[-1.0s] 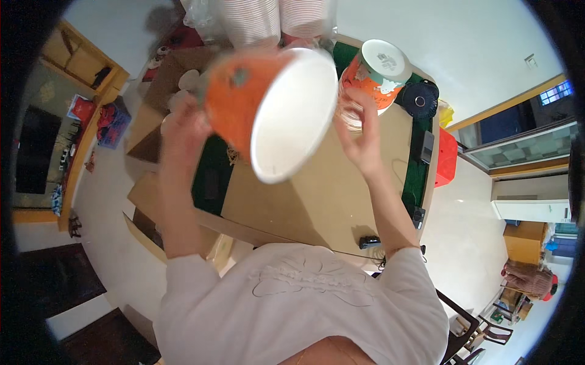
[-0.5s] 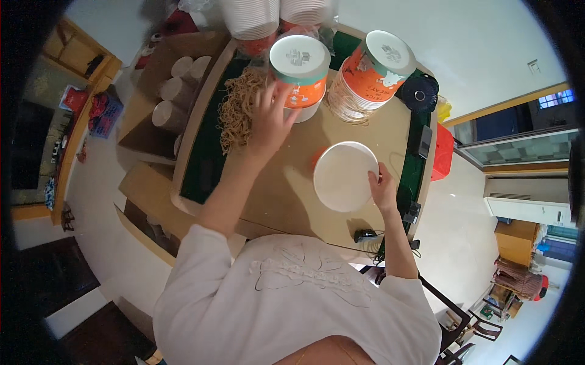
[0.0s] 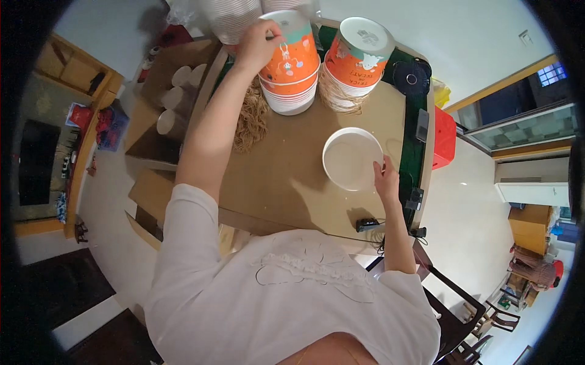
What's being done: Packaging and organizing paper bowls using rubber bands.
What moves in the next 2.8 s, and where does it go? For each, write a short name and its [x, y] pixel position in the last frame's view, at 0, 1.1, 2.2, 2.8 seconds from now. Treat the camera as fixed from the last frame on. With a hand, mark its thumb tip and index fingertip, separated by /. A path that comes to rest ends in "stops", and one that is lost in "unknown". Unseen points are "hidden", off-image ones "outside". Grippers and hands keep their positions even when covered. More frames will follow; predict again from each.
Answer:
orange paper bowl: [352, 159] [332, 165] stops
orange paper bowl: [289, 49] [276, 186] stops
tan string band: hidden hidden [214, 75] [216, 207]
left hand: [283, 38]/[277, 34] [233, 145]/[234, 145] [198, 43]/[197, 47] [189, 185]/[189, 174]
right hand: [377, 164]/[381, 156] [321, 187]/[322, 179] [299, 133]/[296, 123] [330, 210]/[325, 217]

